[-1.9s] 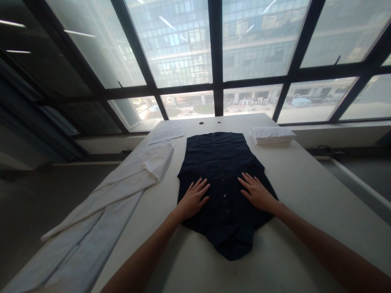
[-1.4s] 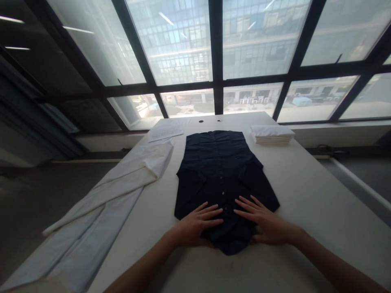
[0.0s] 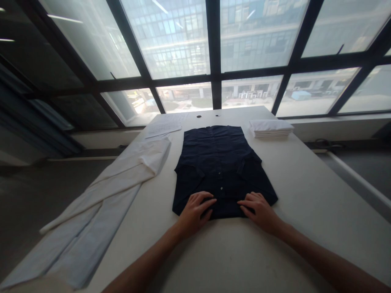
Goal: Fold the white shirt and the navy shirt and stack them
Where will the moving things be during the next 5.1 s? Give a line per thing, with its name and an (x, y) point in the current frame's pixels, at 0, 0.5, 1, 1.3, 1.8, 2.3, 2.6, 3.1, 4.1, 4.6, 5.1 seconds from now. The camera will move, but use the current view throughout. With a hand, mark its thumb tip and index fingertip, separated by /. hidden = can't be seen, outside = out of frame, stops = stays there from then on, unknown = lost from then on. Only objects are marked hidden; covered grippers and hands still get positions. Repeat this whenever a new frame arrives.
navy button-up shirt: (221, 171) (221, 170) (221, 170) (221, 171) (221, 171) (220, 171) (220, 170) (219, 170) (217, 170) (208, 171) (209, 171)
left hand: (210, 210)/(218, 201) (219, 230)/(225, 204) (219, 224)/(221, 199) (217, 225)/(220, 198) (217, 224)/(221, 200) (215, 208)/(221, 197) (232, 201)/(239, 190) (232, 201)/(235, 186) (233, 198)/(232, 181) (226, 195)/(223, 176) (228, 195)/(231, 183)
right hand: (242, 207)/(237, 205) (234, 225)/(223, 205) (234, 217)/(229, 196) (235, 215)/(229, 195) (237, 211)/(228, 196) (240, 205)/(232, 197) (239, 210)/(230, 206) (258, 183)/(252, 176) (253, 172)/(249, 160) (230, 183)/(225, 175) (234, 187)/(229, 176)

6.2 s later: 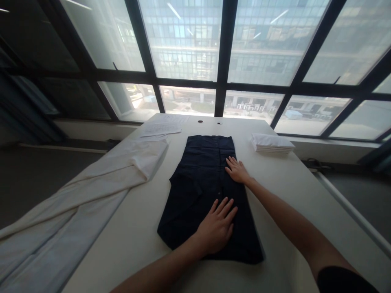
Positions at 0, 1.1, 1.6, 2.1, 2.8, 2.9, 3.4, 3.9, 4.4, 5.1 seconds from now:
navy button-up shirt: (210, 188) (208, 189) (210, 190) (211, 190) (210, 190) (211, 190) (217, 191) (219, 191) (221, 195) (231, 199)
left hand: (234, 225)/(240, 209) (233, 227)/(240, 209) (234, 225)/(237, 206) (215, 203)/(221, 192) (181, 187)/(180, 182) (183, 185)/(182, 177) (205, 189)/(205, 171) (211, 202)/(214, 187) (219, 217)/(218, 196) (224, 209)/(228, 194)
right hand: (226, 168)/(226, 159) (222, 144)/(226, 140) (222, 179)/(222, 169) (220, 180)/(220, 171) (221, 181)/(220, 172) unknown

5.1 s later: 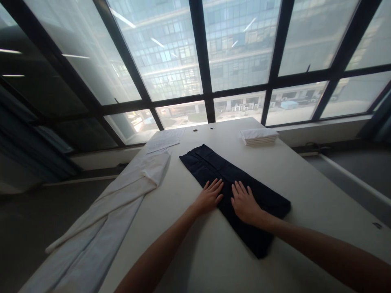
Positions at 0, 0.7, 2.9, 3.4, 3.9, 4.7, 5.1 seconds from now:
navy button-up shirt: (228, 186) (229, 184) (226, 184) (222, 183) (212, 185) stops
left hand: (222, 196)/(225, 184) (248, 197)/(244, 182) (256, 183)/(257, 175) (248, 174)/(251, 169) (242, 169)/(240, 165) (238, 169)/(236, 164) (236, 171)/(233, 164)
right hand: (234, 198)/(232, 185) (288, 192)/(274, 182) (298, 174)/(296, 179) (284, 168)/(279, 165) (247, 177)/(243, 173) (252, 184)/(252, 175) (248, 167)/(247, 160)

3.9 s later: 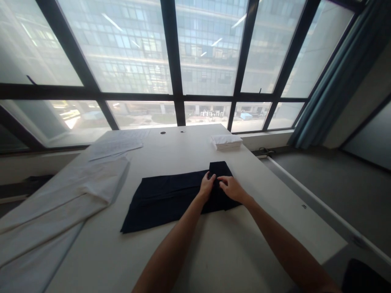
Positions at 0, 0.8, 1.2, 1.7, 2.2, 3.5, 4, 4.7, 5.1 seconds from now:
navy button-up shirt: (185, 195) (182, 194) (183, 195) (182, 195) (182, 196) (186, 195) (191, 196) (200, 194) (203, 192)
left hand: (215, 174)/(212, 171) (211, 175)/(209, 170) (209, 177)/(206, 170) (207, 176)/(204, 167) (209, 178)/(209, 170) (172, 194)/(168, 185) (133, 209)/(129, 201) (170, 191)/(172, 183) (179, 185)/(179, 176)
right hand: (220, 182)/(216, 179) (224, 188)/(223, 179) (220, 172)/(218, 165) (213, 173)/(212, 166) (213, 199)/(213, 186) (215, 207)/(211, 193) stops

